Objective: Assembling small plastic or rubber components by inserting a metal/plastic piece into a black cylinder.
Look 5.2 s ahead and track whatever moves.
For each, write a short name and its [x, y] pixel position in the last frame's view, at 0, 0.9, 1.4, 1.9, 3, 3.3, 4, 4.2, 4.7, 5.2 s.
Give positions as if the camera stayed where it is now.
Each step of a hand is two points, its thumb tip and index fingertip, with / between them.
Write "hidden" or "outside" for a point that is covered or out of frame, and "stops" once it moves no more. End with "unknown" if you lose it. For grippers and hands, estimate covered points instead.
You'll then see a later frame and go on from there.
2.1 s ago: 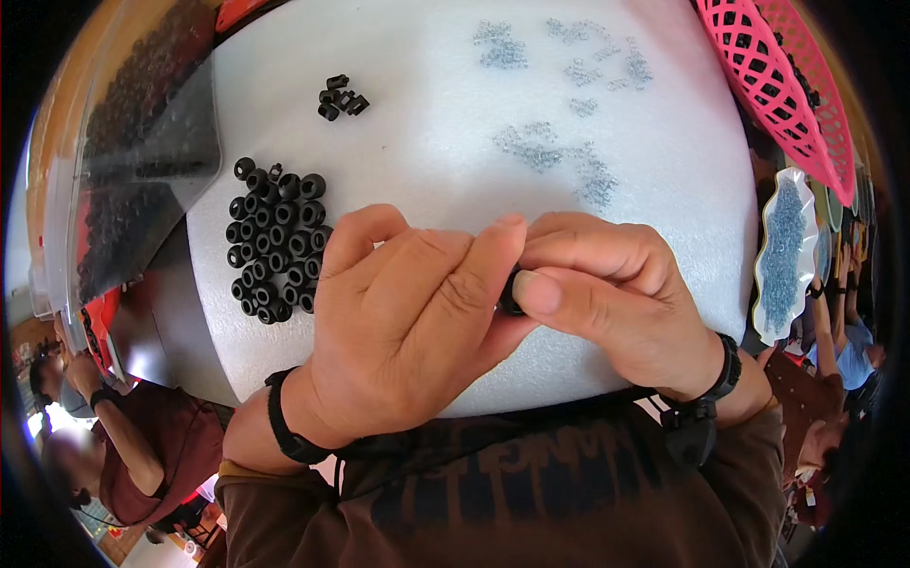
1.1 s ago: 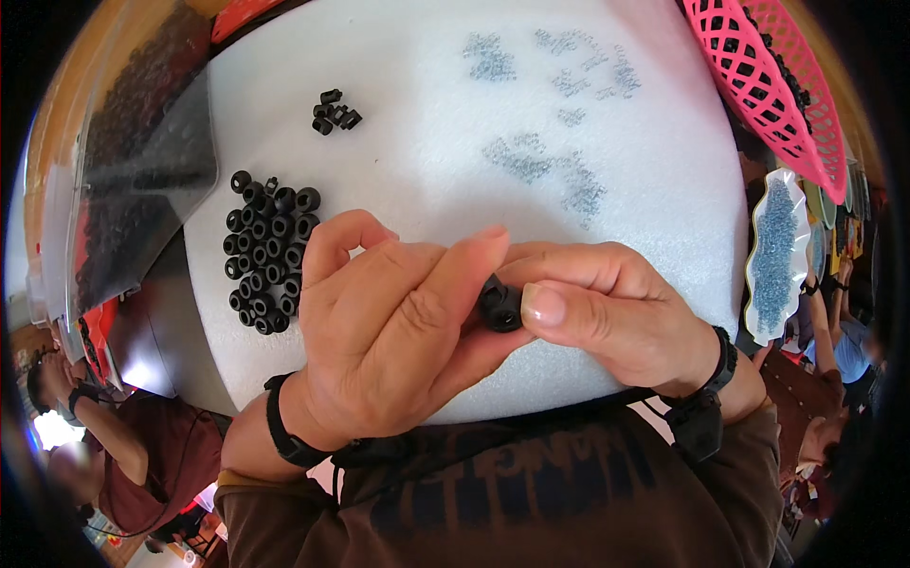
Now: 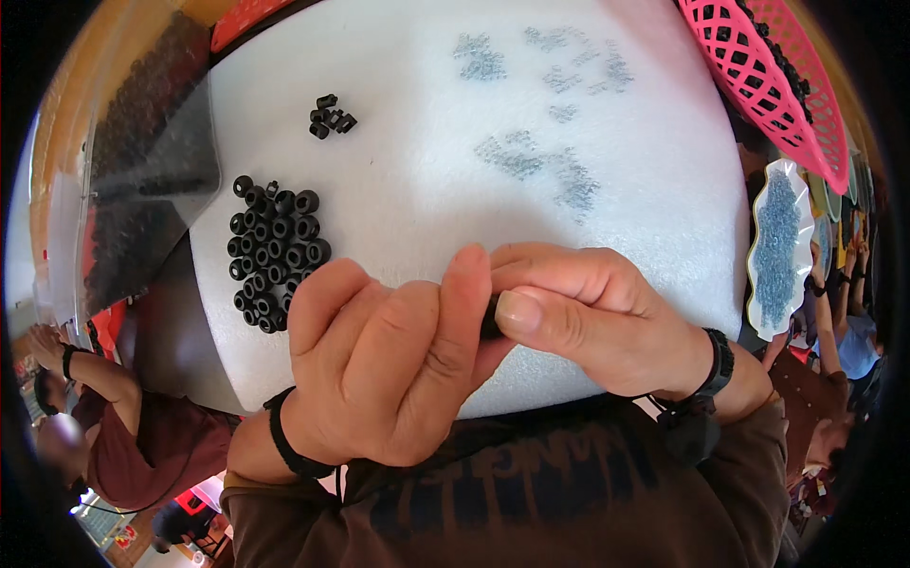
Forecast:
black cord lock with plunger: [491, 318] [490, 306] [474, 321] hidden [477, 370] [481, 355] [488, 360] [490, 369] [481, 364] [470, 378]
left hand: [465, 319]/[460, 252] [485, 318]/[496, 250] [460, 318]/[409, 333] [462, 338]/[418, 351] [483, 377]/[426, 352] [498, 365]/[422, 353] [485, 371]/[423, 347] [490, 377]/[418, 372] [492, 379]/[416, 361] [476, 382]/[430, 374]
right hand: [511, 298]/[473, 339] [514, 295]/[497, 328] [497, 331]/[471, 341] [500, 346]/[484, 373] [497, 358]/[475, 386] [495, 338]/[465, 375] [496, 350]/[486, 374] [495, 364]/[488, 381] [498, 332]/[507, 391] [487, 358]/[483, 395]

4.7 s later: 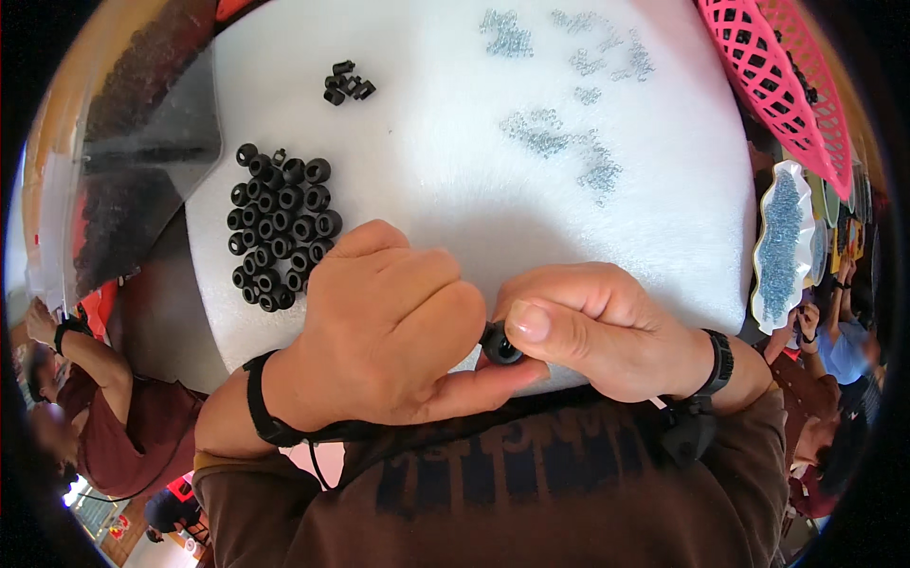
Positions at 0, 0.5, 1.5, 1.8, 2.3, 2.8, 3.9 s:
black cord lock with plunger: [500, 342] [488, 357] hidden hidden hidden hidden hidden
round black cord lock body: [321, 251] [321, 251] [321, 251] [321, 251] [348, 276] [468, 370] [592, 355]
left hand: [507, 359]/[432, 339] [492, 362]/[446, 352] [249, 307]/[236, 316] [319, 296]/[319, 271] [334, 289]/[345, 258] [443, 369]/[455, 314] [508, 340]/[557, 284]
right hand: [527, 306]/[526, 371] [513, 334]/[499, 375] unknown

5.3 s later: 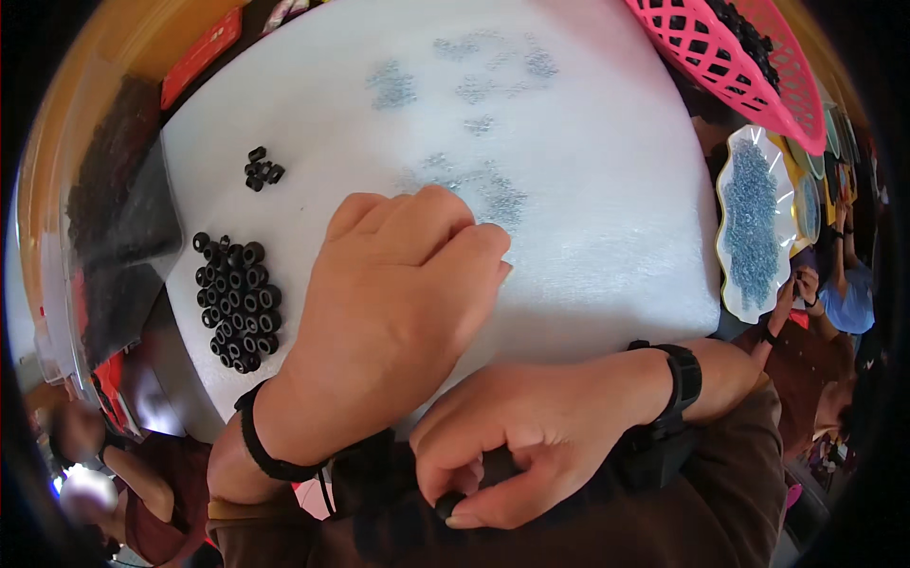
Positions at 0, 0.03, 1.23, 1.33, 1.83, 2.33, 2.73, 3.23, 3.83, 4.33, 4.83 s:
round black cord lock body: [448, 506] [449, 507] [420, 327] [426, 336] [444, 325] [435, 338] [433, 326] [421, 309] stops
small metal coil spring: hidden hidden hidden hidden [447, 319] [435, 332] [432, 319] [421, 306] hidden hidden hidden
small black plunger: [274, 175] [274, 175] [274, 175] [274, 175] [274, 175] [283, 176] [380, 301] [395, 294] [406, 296] [418, 306] hidden
left hand: [465, 274]/[485, 246] [476, 274]/[495, 247] [371, 322]/[377, 318] [380, 333]/[389, 329] [259, 212]/[262, 168] [277, 196]/[274, 173] [385, 335]/[362, 253] [388, 326]/[385, 265] [394, 312]/[381, 267] [400, 319]/[402, 271] [412, 327]/[401, 256]
right hand: [463, 514]/[455, 489] [465, 518]/[458, 493] [441, 346]/[427, 325] [442, 351]/[428, 331] [478, 330]/[428, 309] [473, 327]/[413, 313] [475, 321]/[415, 301] [449, 327]/[413, 298] [434, 329]/[432, 297] [440, 339]/[436, 309] [451, 316]/[416, 299]

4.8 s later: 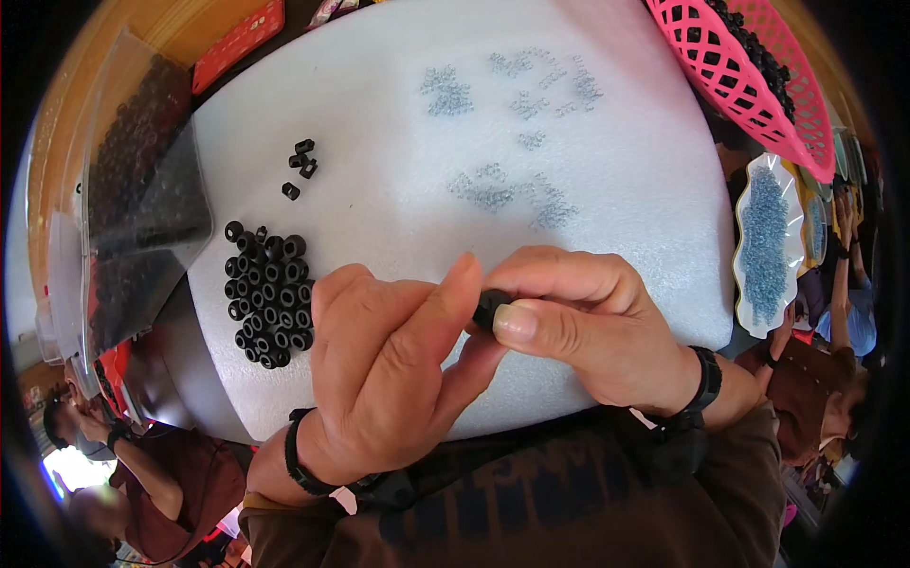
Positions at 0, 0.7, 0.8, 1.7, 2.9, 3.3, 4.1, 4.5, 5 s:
round black cord lock body: [492, 311] [482, 335] [484, 335] [480, 329] [485, 331] [486, 329] [479, 334] [483, 322] [490, 328]
left hand: [460, 329]/[470, 259] [465, 342]/[478, 285] [467, 339]/[481, 283] [490, 341]/[452, 271] [434, 323]/[454, 285] [437, 328]/[451, 285] [449, 336]/[461, 283] [459, 334]/[479, 281] [471, 339]/[454, 313]
right hand: [516, 318]/[478, 301] [508, 327]/[469, 327] [511, 324]/[472, 324] [514, 304]/[461, 335] [495, 358]/[478, 319] [491, 356]/[480, 308] [497, 359]/[469, 331] [497, 345]/[477, 339] [509, 346]/[485, 345]

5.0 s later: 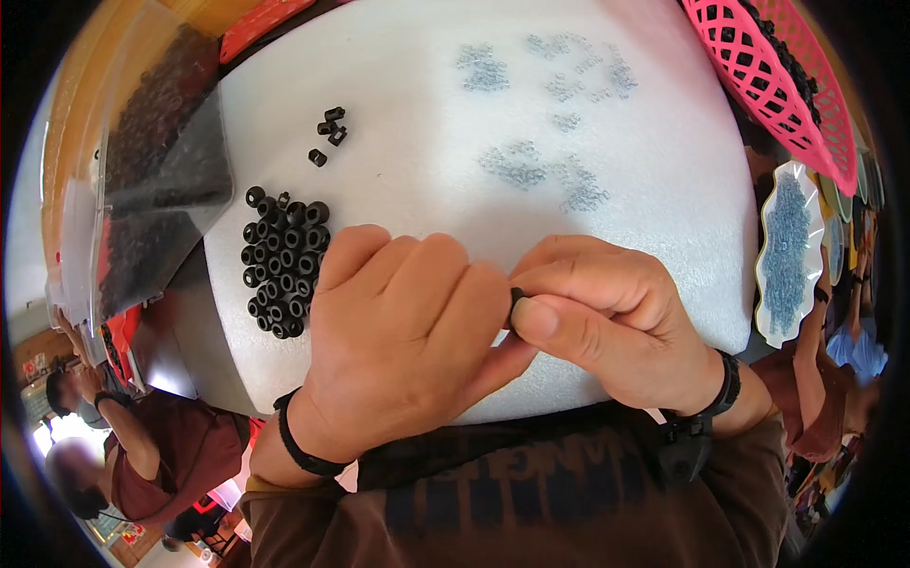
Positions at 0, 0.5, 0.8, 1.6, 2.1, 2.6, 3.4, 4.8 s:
round black cord lock body: [513, 305] [492, 332] [491, 346] [497, 338] [780, 156] hidden hidden hidden
left hand: [491, 318]/[477, 287] [480, 333]/[424, 341] [481, 345]/[426, 338] [483, 341]/[437, 341] [450, 355]/[405, 333] [435, 279]/[417, 273] [313, 231]/[303, 211] [464, 329]/[476, 269]
right hand: [534, 324]/[508, 323] [517, 315]/[508, 362] [511, 329]/[503, 367] [517, 315]/[502, 359] [817, 167]/[735, 174] [809, 72]/[774, 55] [523, 275]/[486, 297] [543, 274]/[484, 280]

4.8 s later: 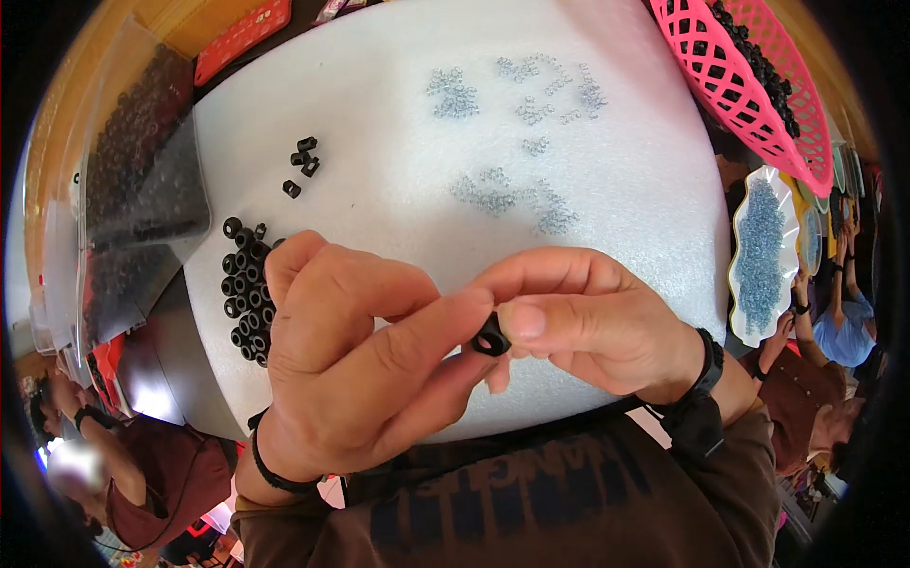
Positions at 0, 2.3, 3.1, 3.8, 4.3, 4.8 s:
round black cord lock body: [489, 337] [515, 253] [541, 264] [535, 272] [527, 264] [528, 274]
small metal coil spring: hidden [501, 248] [537, 261] [530, 269] [521, 261] [522, 271]
small black plunger: [291, 189] [291, 189] [291, 189] [374, 222] [458, 277] [429, 264]
left hand: [445, 357]/[453, 302] [463, 268]/[479, 237] [274, 202]/[268, 187] [356, 233]/[352, 222] [434, 296]/[461, 242] [398, 263]/[445, 231]
right hand: [517, 306]/[461, 311] [550, 234]/[495, 224] [575, 239]/[511, 231] [571, 243]/[511, 248] [563, 236]/[506, 238] [567, 257]/[505, 247]

